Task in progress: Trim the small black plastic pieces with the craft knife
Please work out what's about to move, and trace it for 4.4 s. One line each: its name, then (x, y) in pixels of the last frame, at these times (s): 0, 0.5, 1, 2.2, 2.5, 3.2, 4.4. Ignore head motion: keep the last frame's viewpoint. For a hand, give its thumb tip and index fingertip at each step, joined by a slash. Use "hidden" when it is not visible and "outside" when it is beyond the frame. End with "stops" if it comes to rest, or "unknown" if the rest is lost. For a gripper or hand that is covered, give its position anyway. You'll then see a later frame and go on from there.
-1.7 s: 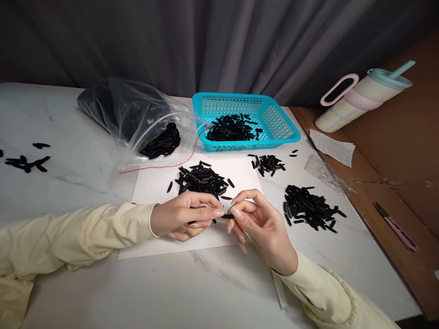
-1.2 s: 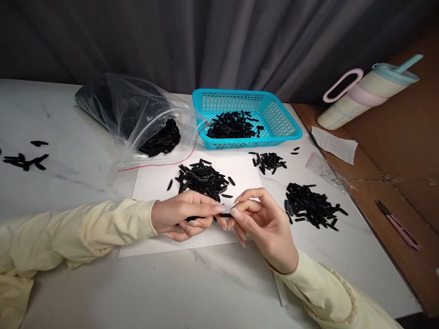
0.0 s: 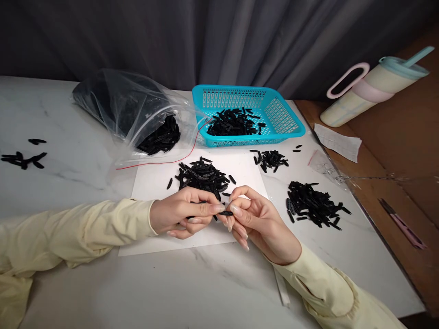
handful of black plastic pieces: (190, 218) (191, 217) (194, 216) (195, 215) (195, 218) (192, 218) (201, 214)
left hand: (223, 208)/(220, 220) (224, 205)/(223, 223) (223, 204)/(220, 223) (223, 200)/(222, 222) (223, 209)/(220, 228) (223, 211)/(221, 224) (228, 235)/(214, 233)
right hand: (232, 206)/(234, 202) (237, 203)/(238, 199) (238, 201)/(238, 199) (235, 216)/(241, 195) (233, 217)/(238, 197) (236, 218)/(239, 196) (228, 222)/(235, 191)

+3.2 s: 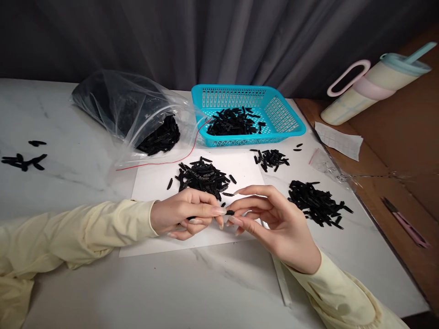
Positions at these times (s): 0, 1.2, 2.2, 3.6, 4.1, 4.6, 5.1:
white craft knife: (278, 267) (278, 267) (364, 199) (317, 184) (317, 188) (309, 200) (276, 238)
small black plastic piece: (229, 213) (225, 221) (224, 204) (221, 196) stops
handful of black plastic pieces: (192, 218) (201, 214) (194, 220) hidden hidden hidden hidden
left hand: (223, 211)/(222, 224) (229, 235)/(215, 233) (230, 217)/(238, 224) (230, 205)/(240, 214) (231, 202)/(227, 217) (231, 203)/(222, 217) (231, 205)/(210, 218)
right hand: (237, 218)/(240, 196) (228, 222)/(235, 191) (288, 173)/(273, 155) (237, 191)/(264, 204) (233, 193)/(260, 207) (229, 194)/(255, 209) (233, 203)/(233, 217)

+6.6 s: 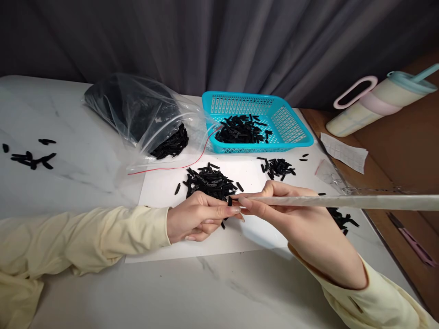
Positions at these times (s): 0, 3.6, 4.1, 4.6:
white craft knife: (333, 201) (272, 241) stops

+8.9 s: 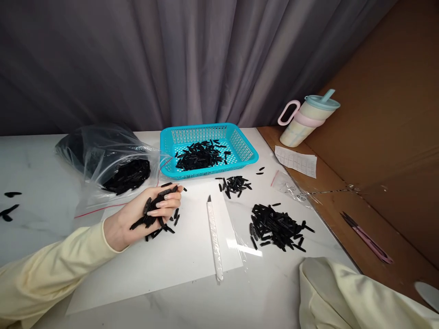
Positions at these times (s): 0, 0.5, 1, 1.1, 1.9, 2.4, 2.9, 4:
handful of black plastic pieces: (154, 211) (171, 218) (170, 221) (174, 218) hidden hidden (177, 234) (178, 233)
left hand: (173, 188)/(173, 188) (186, 196)/(185, 203) (196, 202)/(181, 213) (195, 205)/(183, 214) (199, 220)/(179, 243) (196, 215)/(173, 239) (197, 213)/(172, 242) (196, 216)/(170, 245)

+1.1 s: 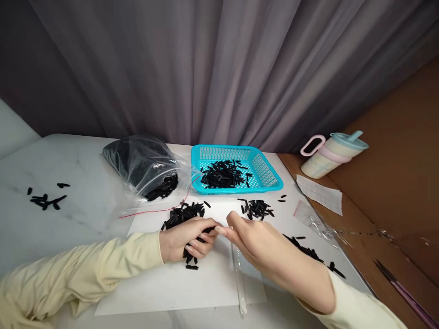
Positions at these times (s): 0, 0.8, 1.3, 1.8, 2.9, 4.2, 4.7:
handful of black plastic pieces: (204, 235) hidden hidden (210, 252) (208, 252) (210, 253) hidden
left hand: (225, 225)/(212, 233) (232, 243)/(209, 262) (229, 237)/(204, 258) (230, 235)/(203, 260) (226, 237)/(200, 263) (229, 238)/(202, 265) (229, 236)/(206, 258)
right hand: (222, 236)/(234, 241) (231, 257)/(233, 273) (225, 253)/(222, 251) (227, 253)/(224, 254) (224, 254)/(223, 251) (220, 262)/(225, 259) (219, 257)/(222, 248)

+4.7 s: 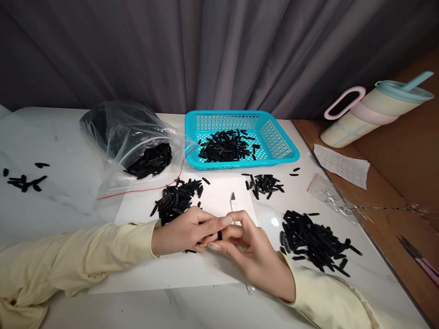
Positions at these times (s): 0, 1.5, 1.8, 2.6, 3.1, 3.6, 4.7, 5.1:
handful of black plastic pieces: hidden (198, 233) (207, 241) hidden hidden hidden (194, 246) (191, 245)
small black plastic piece: hidden (220, 230) (230, 236) (229, 236) (229, 234) (239, 234) hidden hidden
left hand: (230, 218)/(203, 241) (224, 197)/(215, 237) (234, 228)/(206, 252) (232, 228)/(207, 243) (234, 224)/(210, 240) (233, 233)/(211, 250) (237, 236)/(210, 250) (232, 232)/(208, 245)
right hand: (216, 242)/(220, 231) (224, 234)/(227, 236) (228, 236)/(232, 241) (227, 248)/(233, 247) (226, 240)/(227, 224) (225, 241)/(236, 231) (233, 240)/(231, 251) (229, 244)/(226, 239)

